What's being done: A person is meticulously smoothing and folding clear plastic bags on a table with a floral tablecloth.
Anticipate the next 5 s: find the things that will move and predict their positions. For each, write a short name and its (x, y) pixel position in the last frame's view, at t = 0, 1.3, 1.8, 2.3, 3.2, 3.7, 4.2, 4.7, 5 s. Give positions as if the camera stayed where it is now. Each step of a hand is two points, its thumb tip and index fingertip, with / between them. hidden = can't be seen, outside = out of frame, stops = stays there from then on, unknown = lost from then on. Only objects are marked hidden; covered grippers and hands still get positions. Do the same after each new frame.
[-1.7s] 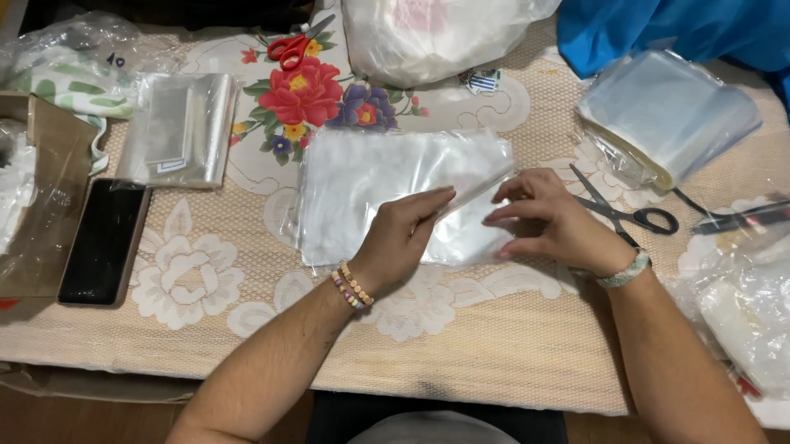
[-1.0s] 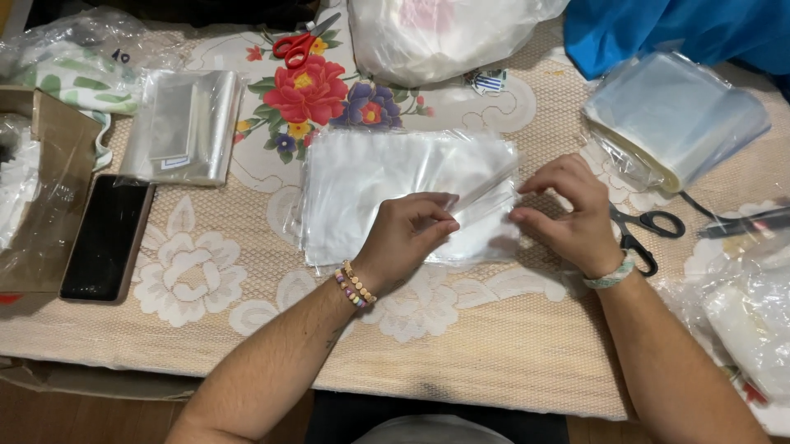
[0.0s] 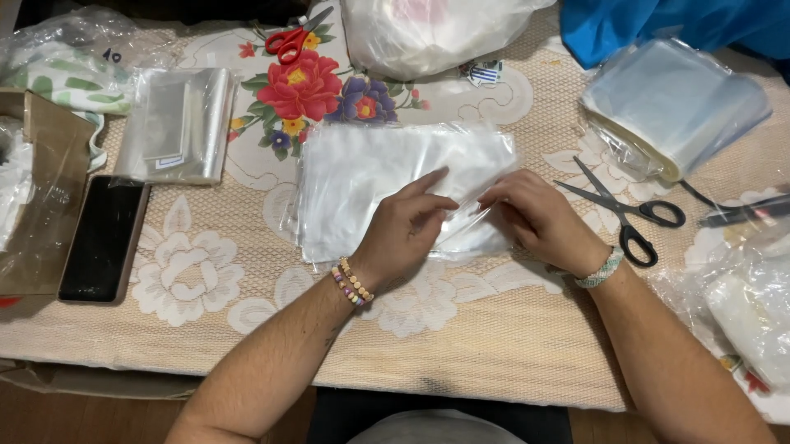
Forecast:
left hand: (435, 218)/(460, 209) (437, 208)/(439, 181) (456, 226)/(459, 218) (450, 218)/(452, 212) (447, 238)/(469, 221) (465, 240)/(462, 213) (458, 235)/(457, 226) (454, 221)/(454, 216) (439, 201)/(441, 203)
right hand: (493, 208)/(476, 202) (492, 222)/(487, 215) (488, 206)/(492, 202) (477, 219)/(480, 208) (480, 206)/(482, 193) (488, 232)/(486, 222) (489, 216)/(487, 212) (492, 209)/(497, 184) (491, 225)/(494, 199)

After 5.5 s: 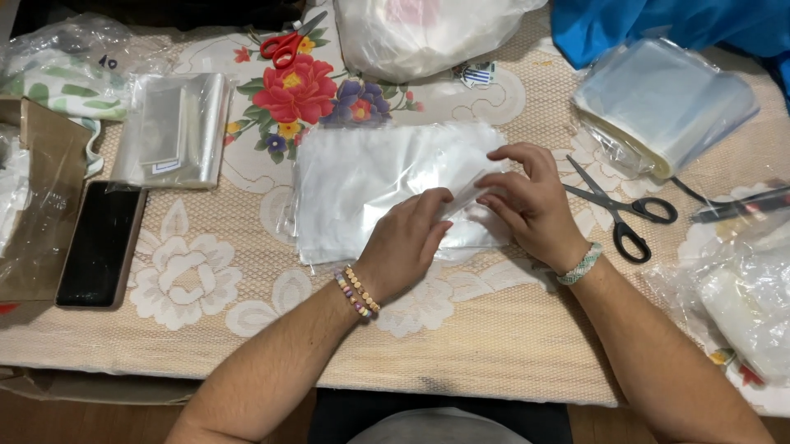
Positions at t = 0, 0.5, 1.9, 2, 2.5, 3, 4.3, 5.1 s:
left hand: (447, 225)/(449, 199) (452, 227)/(512, 224) (447, 227)/(449, 224) (444, 228)/(447, 222) (450, 227)/(444, 223) (427, 200)/(425, 177) (451, 229)/(454, 220) (454, 220)/(446, 221)
right hand: (482, 193)/(480, 180) (491, 191)/(484, 169) (479, 215)/(478, 191) (484, 217)/(490, 178) (490, 213)/(489, 192) (497, 207)/(511, 218) (485, 213)/(481, 208) (489, 210)/(489, 205)

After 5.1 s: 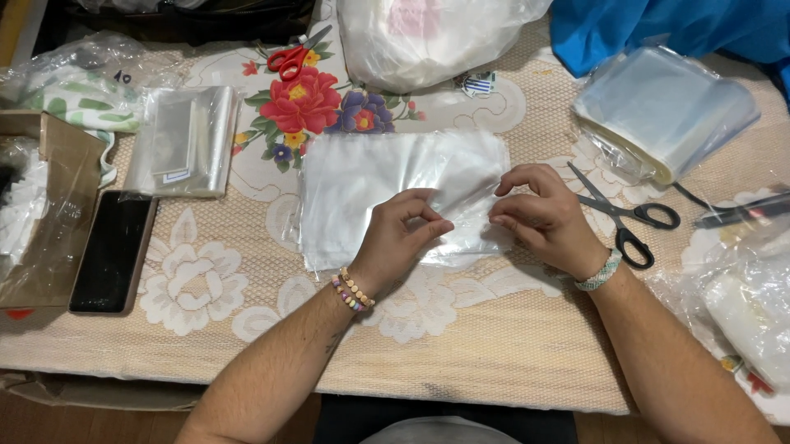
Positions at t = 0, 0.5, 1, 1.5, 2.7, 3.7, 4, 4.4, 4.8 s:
left hand: (454, 227)/(447, 228) (452, 230)/(445, 227) (456, 234)/(444, 225) (439, 239)/(457, 219) (457, 241)/(452, 230) (425, 216)/(455, 185) (456, 234)/(455, 222) (449, 222)/(448, 219) (450, 222)/(450, 213)
right hand: (490, 216)/(490, 212) (477, 226)/(481, 212) (468, 224)/(470, 222) (473, 212)/(471, 210) (501, 213)/(482, 208) (491, 216)/(491, 213) (495, 205)/(488, 204) (493, 216)/(493, 193) (491, 208)/(489, 205)

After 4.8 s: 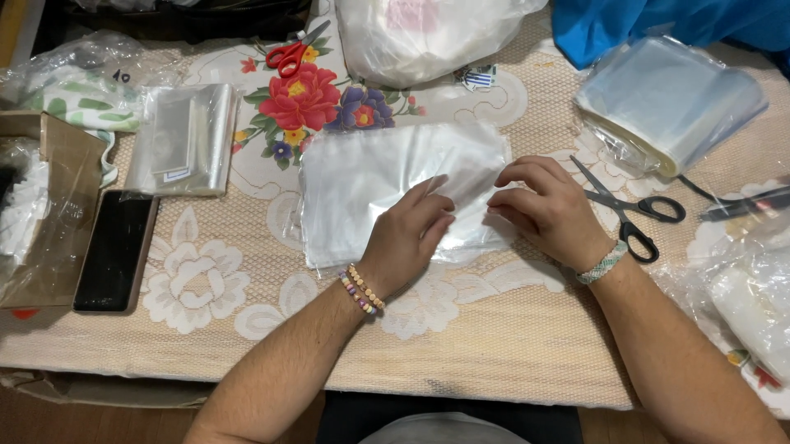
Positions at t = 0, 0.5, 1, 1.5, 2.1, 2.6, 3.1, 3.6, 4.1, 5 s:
left hand: (451, 217)/(450, 209) (433, 219)/(444, 212) (462, 237)/(453, 213) (433, 208)/(455, 166) (458, 240)/(454, 219) (449, 237)/(457, 219) (434, 241)/(451, 220) (442, 210)/(437, 200) (463, 242)/(457, 215) (446, 218)/(458, 216)
right hand: (492, 203)/(489, 200) (486, 233)/(485, 200) (485, 205)/(481, 199) (492, 235)/(491, 210) (486, 210)/(483, 202) (490, 198)/(491, 197) (495, 191)/(495, 191) (489, 240)/(484, 211) (485, 216)/(483, 209) (485, 227)/(484, 220)

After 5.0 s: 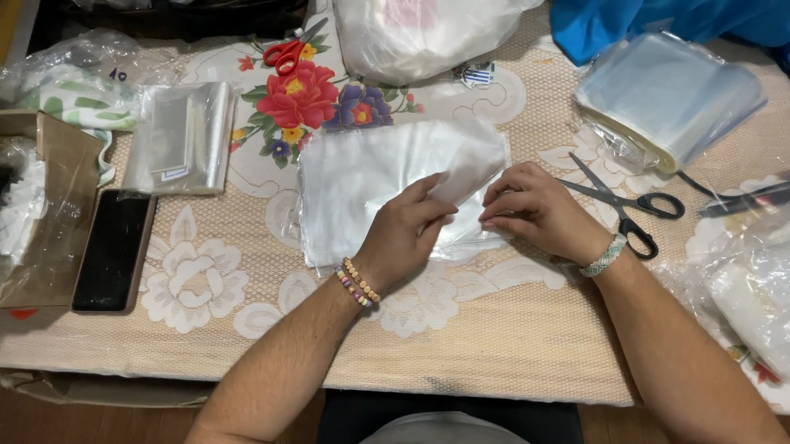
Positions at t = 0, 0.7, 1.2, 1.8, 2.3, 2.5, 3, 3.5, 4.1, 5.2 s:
left hand: (446, 215)/(458, 213) (451, 220)/(450, 219) (444, 226)/(481, 194) (448, 229)/(458, 219) (456, 230)/(455, 220) (464, 232)/(457, 221) (447, 215)/(449, 211) (453, 222)/(462, 210) (456, 220)/(446, 224) (466, 242)/(460, 214)
right hand: (486, 224)/(484, 216) (487, 218)/(485, 196) (496, 194)/(501, 189) (491, 228)/(488, 204) (489, 217)/(484, 208) (489, 205)/(484, 202) (495, 198)/(511, 190) (485, 209)/(484, 203) (502, 233)/(509, 228) (481, 212)/(483, 204)

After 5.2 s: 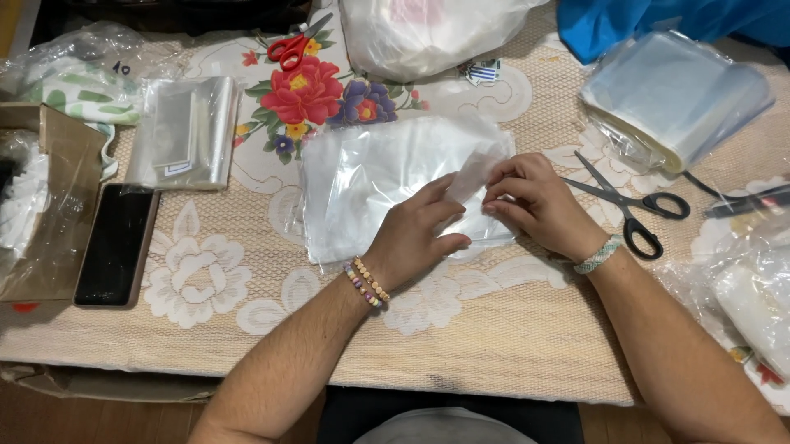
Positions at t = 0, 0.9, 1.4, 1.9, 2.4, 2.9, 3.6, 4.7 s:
left hand: (470, 239)/(463, 211) (447, 207)/(459, 181) (463, 222)/(466, 212) (471, 238)/(464, 212) (462, 223)/(464, 215) (459, 222)/(456, 217) (463, 226)/(457, 218) (456, 220)/(465, 216)
right hand: (485, 210)/(487, 202) (492, 218)/(491, 191) (488, 213)/(488, 188) (491, 232)/(497, 221) (498, 205)/(499, 199) (491, 216)/(493, 197) (488, 210)/(492, 202) (507, 185)/(506, 181)

